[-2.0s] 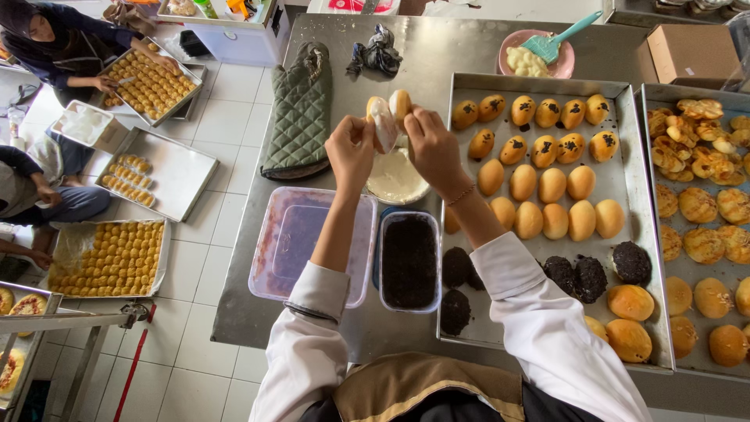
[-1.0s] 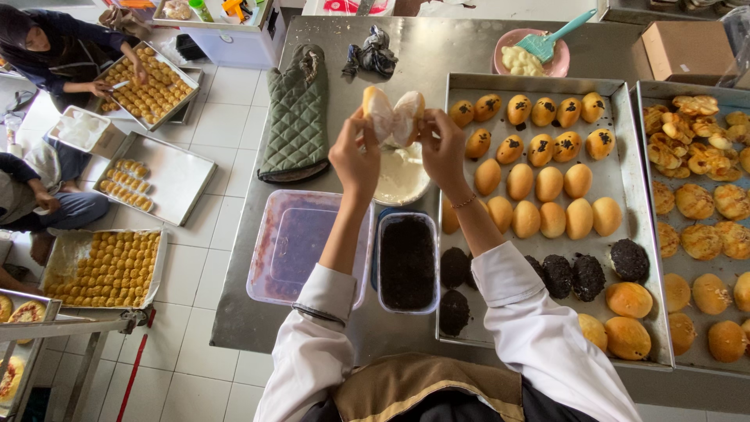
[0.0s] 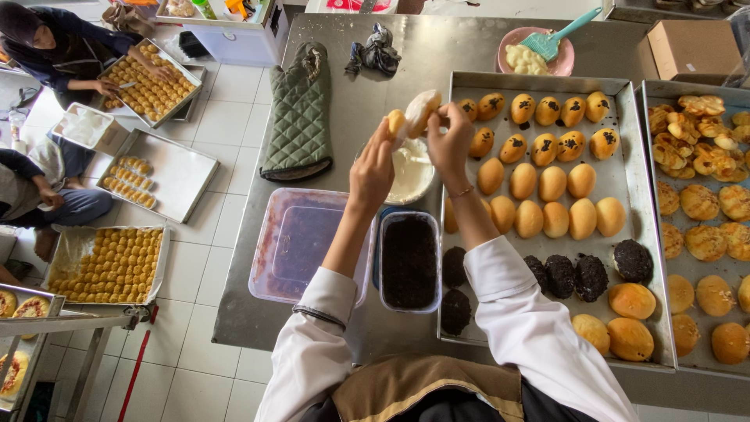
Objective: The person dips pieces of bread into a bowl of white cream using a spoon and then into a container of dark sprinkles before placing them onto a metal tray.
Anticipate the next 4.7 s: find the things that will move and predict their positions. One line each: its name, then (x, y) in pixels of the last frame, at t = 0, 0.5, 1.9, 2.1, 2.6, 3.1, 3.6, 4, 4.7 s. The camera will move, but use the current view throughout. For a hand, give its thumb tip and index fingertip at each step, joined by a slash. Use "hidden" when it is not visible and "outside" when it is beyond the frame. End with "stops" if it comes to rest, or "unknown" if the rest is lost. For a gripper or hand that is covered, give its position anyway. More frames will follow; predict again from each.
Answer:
oval bread bun: (395, 123) (373, 116) (404, 248) (412, 268) (405, 278) (399, 266) (400, 275) (402, 282) (399, 285)
oval bread bun: (422, 113) (395, 140) (411, 234) stops
left hand: (387, 140)/(389, 137) (362, 123)/(362, 127) (388, 258)/(395, 249) (410, 280)/(419, 270) (398, 298)/(388, 300) (394, 295)/(381, 295) stops
right hand: (434, 109)/(432, 116) (402, 157)/(407, 153) (438, 222)/(430, 217) (453, 217)/(447, 212) (415, 293)/(419, 285) (404, 278)/(404, 272) (399, 298)/(399, 296) (414, 294)/(403, 292) (413, 297)/(396, 292)

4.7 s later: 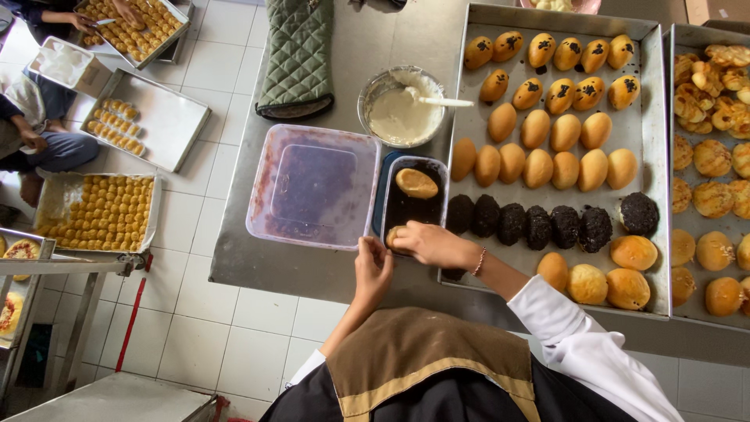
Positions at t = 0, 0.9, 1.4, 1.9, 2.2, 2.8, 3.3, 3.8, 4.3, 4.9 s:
oval bread bun: (398, 238) (405, 218) (416, 221) (407, 221) (401, 228) (416, 218) (405, 218) (394, 218) (409, 233) (412, 212)
right hand: (412, 250)/(395, 245) (412, 229)/(408, 224) (430, 223)/(428, 221) (413, 218)/(420, 216) (424, 234)/(417, 231) (421, 232)/(417, 229) (394, 234)/(396, 232) (402, 219)/(400, 217) (420, 232)/(422, 226) (428, 221)/(430, 219)

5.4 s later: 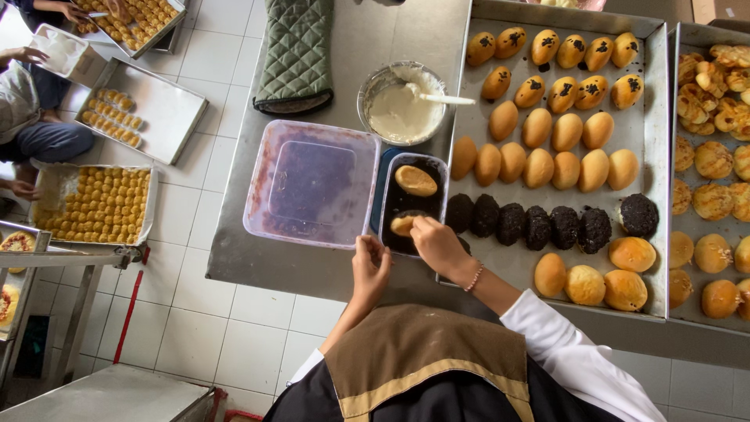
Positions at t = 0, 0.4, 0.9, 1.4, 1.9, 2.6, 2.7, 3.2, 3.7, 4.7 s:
oval bread bun: (404, 224) (403, 239) (433, 215) (404, 229) (402, 218) (420, 222) (448, 222) (497, 263) stops
left hand: (387, 248)/(379, 247) (387, 250)/(377, 247) (376, 246)/(365, 245) (379, 247)/(369, 245) (380, 247)/(371, 244) (381, 248)/(372, 242) (381, 247)/(373, 241) (390, 243)/(383, 238) (399, 248)/(391, 242) (404, 257)/(386, 249)
right hand: (417, 234)/(418, 238) (418, 248)/(418, 246) (451, 222)/(449, 219) (418, 231)/(414, 229) (401, 227)/(396, 208) (428, 220)/(412, 210) (460, 220)/(443, 209) (502, 270)/(496, 250) (433, 225)/(435, 214) (398, 257)/(411, 211)

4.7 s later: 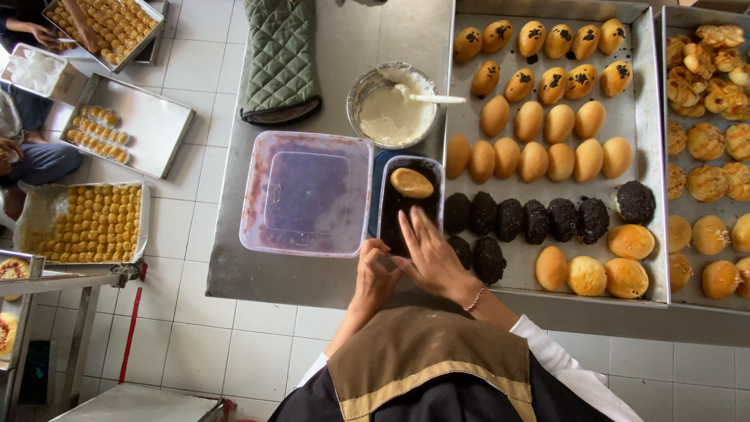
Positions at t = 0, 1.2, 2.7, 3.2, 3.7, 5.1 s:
oval bread bun: (411, 183) (411, 183) (403, 183) (399, 219) (390, 231) (397, 232)
left hand: (400, 258)/(381, 252) (392, 254)/(376, 254) (385, 261)/(367, 260) (386, 256)/(373, 251) (383, 260)/(371, 249) (379, 258)/(368, 250)
right hand: (393, 259)/(404, 212) (382, 261)/(391, 215) (408, 199)/(412, 189) (401, 228)/(406, 230) (404, 244)/(399, 235) (412, 235)/(412, 235)

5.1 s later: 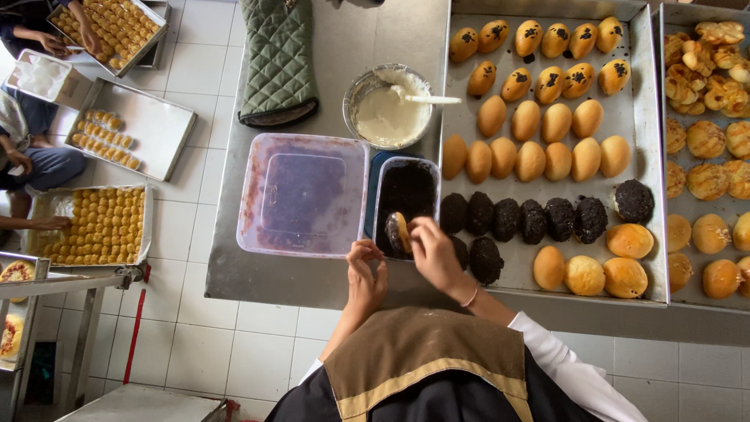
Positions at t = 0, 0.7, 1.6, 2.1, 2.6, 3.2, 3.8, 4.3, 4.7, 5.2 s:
oval bread bun: (397, 233) (400, 236) (405, 211) (409, 197) (408, 196) (390, 237) (512, 267) stops
left hand: (380, 259)/(368, 251) (381, 258)/(369, 251) (376, 259)/(363, 250) (377, 258)/(365, 250) (373, 257)/(359, 250) (374, 254)/(361, 247) (383, 250)/(370, 241) (382, 249)/(369, 240) (410, 272)/(386, 260) (415, 268)/(381, 258)
right hand: (413, 236)/(413, 236) (417, 239)/(415, 237) (397, 251)/(389, 241) (399, 211)/(393, 192) (422, 198)/(419, 195) (401, 236)/(405, 238) (528, 273)/(528, 272) (479, 231)/(490, 215) (375, 221)/(393, 180) (389, 225)/(400, 188)

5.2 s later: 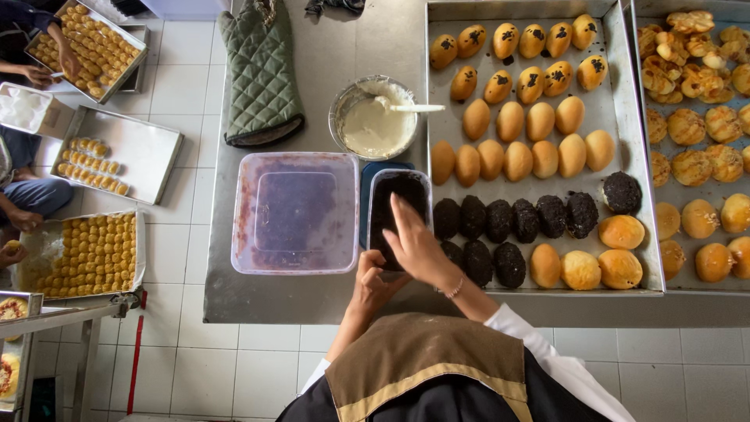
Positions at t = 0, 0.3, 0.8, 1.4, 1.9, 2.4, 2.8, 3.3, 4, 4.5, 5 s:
oval bread bun: (545, 265) (545, 265) (545, 265) (545, 265) (540, 264) (433, 155) (355, 110) (356, 115) (358, 98) (359, 82) (364, 53)
white plastic spoon: (411, 108) (411, 108) (411, 108) (411, 108) (411, 108) (411, 108) (411, 108) (411, 108) (411, 108) (411, 108) (393, 108)
left hand: (413, 274)/(378, 267) (412, 273)/(378, 266) (410, 272)/(378, 268) (392, 264)/(367, 264) (376, 264)/(355, 270) (369, 258)/(347, 266) (361, 252)/(338, 259) (361, 250)/(338, 255) (356, 255)/(338, 258) (359, 212)/(347, 196) (430, 119)/(427, 113)
right hand: (383, 234)/(391, 196) (377, 225)/(391, 190) (383, 235)/(388, 204) (541, 251)/(555, 255) (536, 264)/(555, 256) (460, 156)/(456, 156) (369, 127)/(372, 120) (364, 136)/(374, 122) (369, 126)/(372, 127) (373, 86)/(376, 91) (379, 56)/(384, 52)

